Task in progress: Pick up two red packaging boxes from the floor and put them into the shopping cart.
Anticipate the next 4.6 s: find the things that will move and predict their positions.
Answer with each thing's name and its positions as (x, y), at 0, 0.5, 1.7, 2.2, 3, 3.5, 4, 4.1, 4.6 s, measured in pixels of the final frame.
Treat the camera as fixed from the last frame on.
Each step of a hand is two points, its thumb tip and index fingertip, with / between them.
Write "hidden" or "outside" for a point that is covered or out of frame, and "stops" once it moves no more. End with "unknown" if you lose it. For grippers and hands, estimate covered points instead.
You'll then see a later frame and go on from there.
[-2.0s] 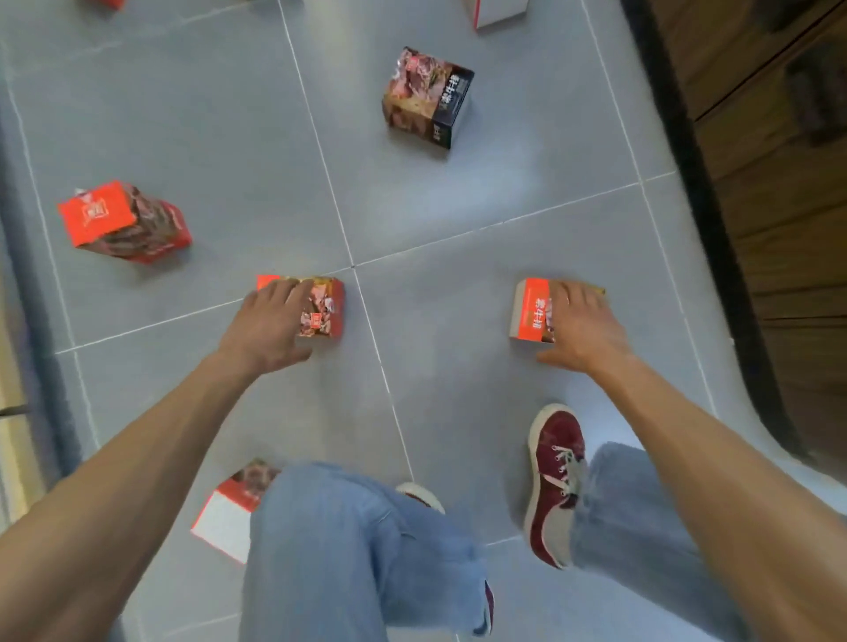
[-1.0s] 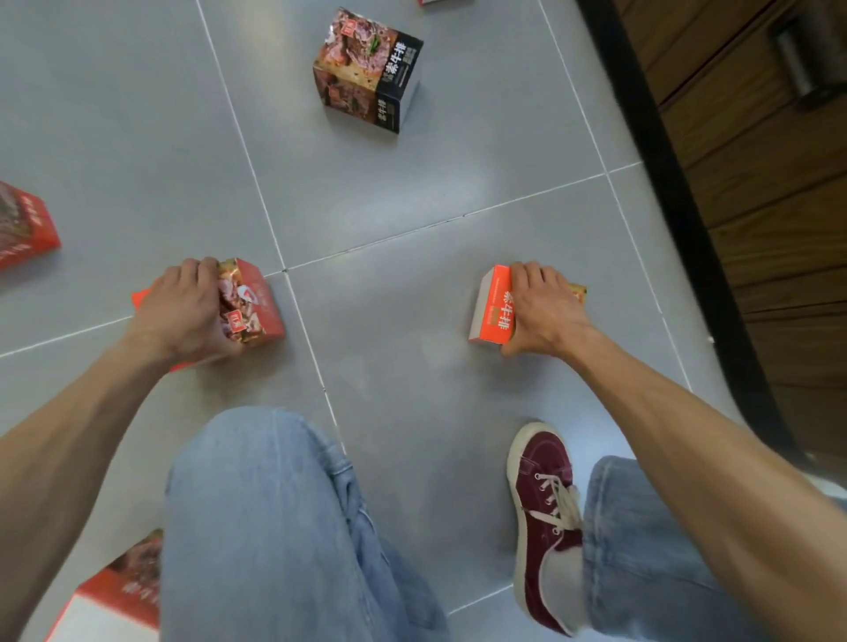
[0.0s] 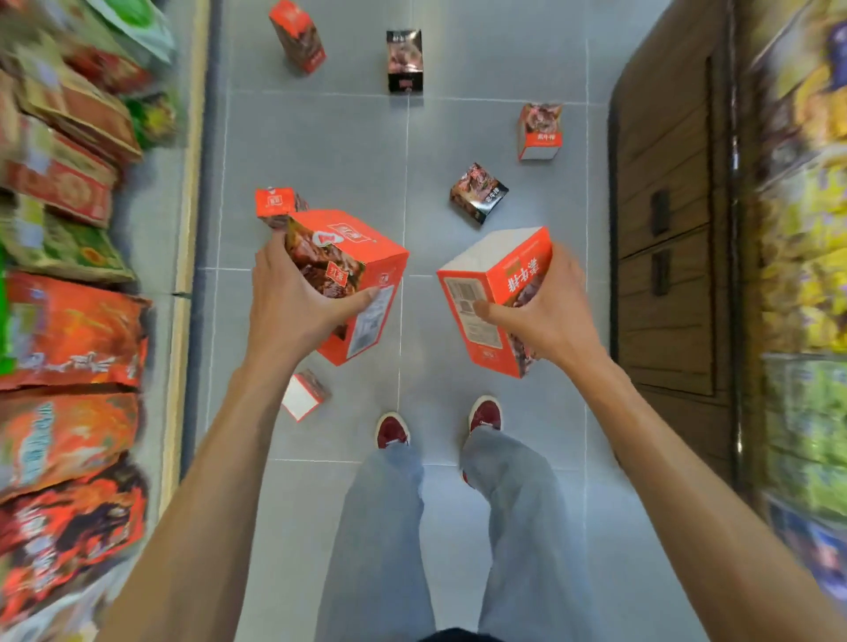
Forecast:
red snack box: (344, 282) (206, 445) outside outside outside outside outside outside outside
red snack box: (499, 299) (509, 268) outside outside outside outside outside outside outside
left hand: (380, 289)/(300, 236) (243, 421)/(65, 414) outside outside outside outside outside outside outside
right hand: (476, 304)/(530, 251) (463, 285)/(497, 161) outside outside outside outside outside outside outside

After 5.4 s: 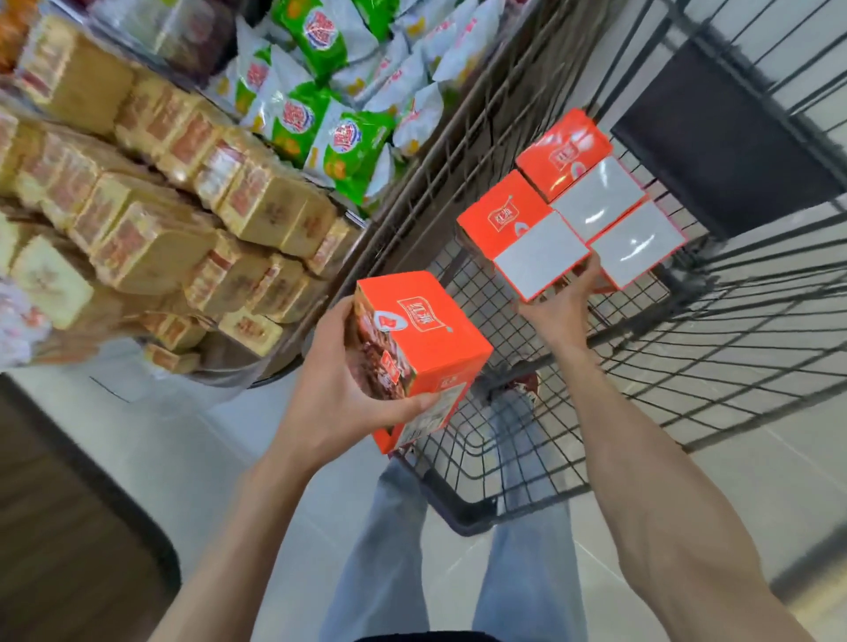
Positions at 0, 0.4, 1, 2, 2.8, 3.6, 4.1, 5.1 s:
red snack box: (417, 357) (419, 365) (457, 360) (581, 357) (583, 308) (563, 312) (563, 312) hidden
left hand: (433, 404)/(376, 301) (441, 406)/(379, 306) (476, 452)/(412, 306) (386, 220)/(373, 207) (379, 210)/(399, 220) (311, 289)/(309, 268) outside outside
right hand: (500, 304)/(588, 246) (506, 306)/(584, 246) (480, 326)/(496, 319) (562, 360)/(592, 346) (556, 282)/(613, 319) (519, 249)/(557, 250) outside outside

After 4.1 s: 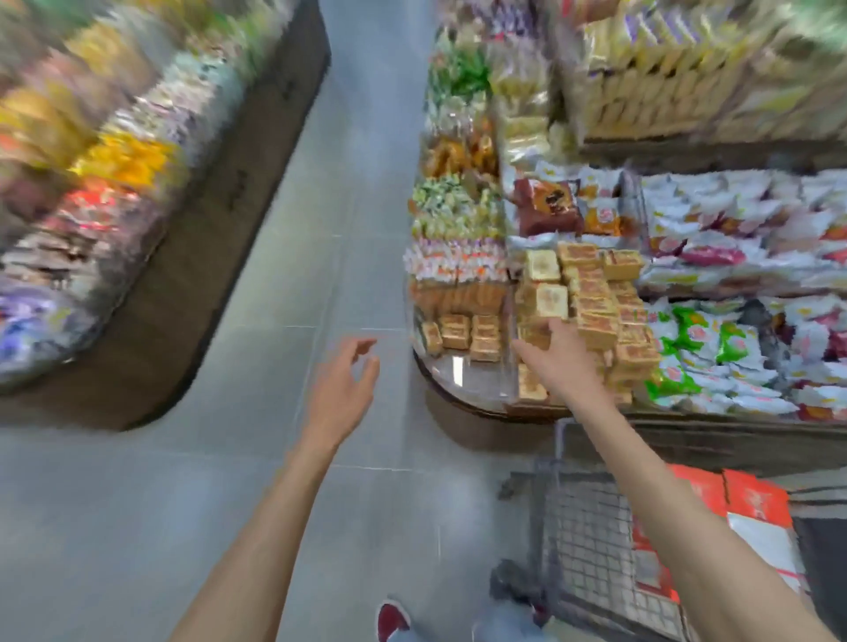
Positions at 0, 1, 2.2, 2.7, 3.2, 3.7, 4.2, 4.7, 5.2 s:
left hand: (372, 361)/(372, 347) outside outside outside outside outside outside outside outside
right hand: (512, 340)/(529, 328) outside outside outside outside outside outside outside outside

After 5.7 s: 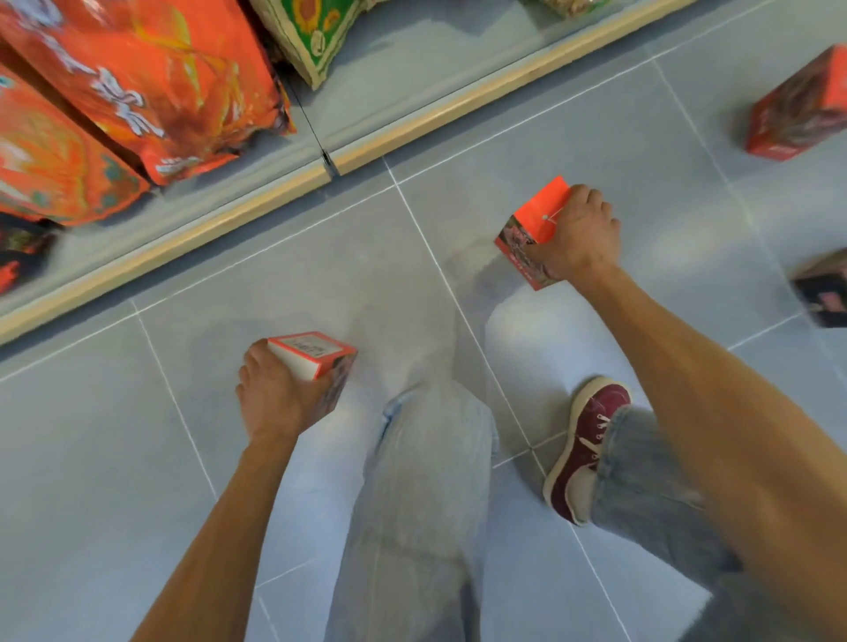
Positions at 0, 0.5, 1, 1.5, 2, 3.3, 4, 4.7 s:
red snack box: (310, 375) (277, 345) hidden hidden hidden hidden hidden hidden
red snack box: (543, 233) (817, 172) hidden hidden hidden hidden hidden hidden
left hand: (345, 368)/(270, 354) (331, 356)/(147, 237) unknown
right hand: (522, 238)/(574, 203) outside unknown

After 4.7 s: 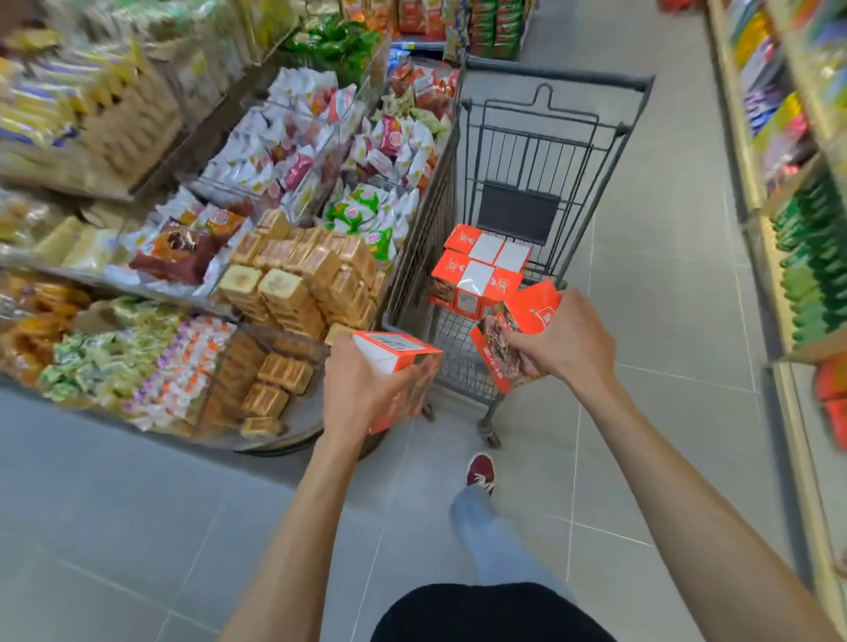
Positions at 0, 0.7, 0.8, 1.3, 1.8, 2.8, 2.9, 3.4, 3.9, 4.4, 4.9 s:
red snack box: (396, 377) (443, 277) (444, 278) (438, 278) (433, 303) (436, 295) stops
red snack box: (517, 335) (526, 256) (527, 254) (507, 263) (501, 286) (483, 295) (480, 296) (469, 302) stops
left hand: (430, 360)/(380, 343) (473, 255)/(423, 262) (473, 261)/(426, 260) (468, 272)/(430, 259) (456, 300)/(428, 283) (434, 263)/(437, 248) (434, 250)/(440, 239) (416, 245)/(413, 244) (411, 249)/(413, 256) (419, 228)/(416, 223) (511, 211)/(516, 199)
right hand: (503, 333)/(538, 317) (504, 250)/(542, 255) (506, 249)/(544, 256) (494, 260)/(535, 263) (488, 283)/(527, 289) (470, 293)/(509, 297) (466, 292)/(505, 298) (453, 297)/(496, 305) (452, 298)/(483, 308) (483, 280)/(496, 285) (572, 252)/(595, 252)

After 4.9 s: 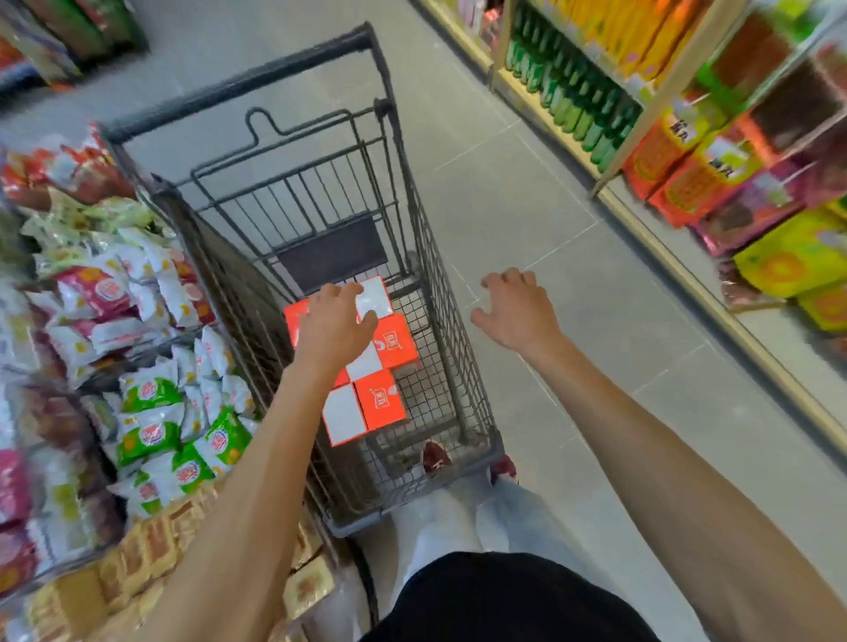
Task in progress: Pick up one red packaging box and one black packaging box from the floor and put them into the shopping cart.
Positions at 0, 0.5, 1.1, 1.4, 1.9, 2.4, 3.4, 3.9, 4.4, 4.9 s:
left hand: (370, 311)/(357, 286) (687, 320)/(673, 282) outside outside unknown
right hand: (474, 310)/(489, 284) (844, 408)/outside outside outside unknown

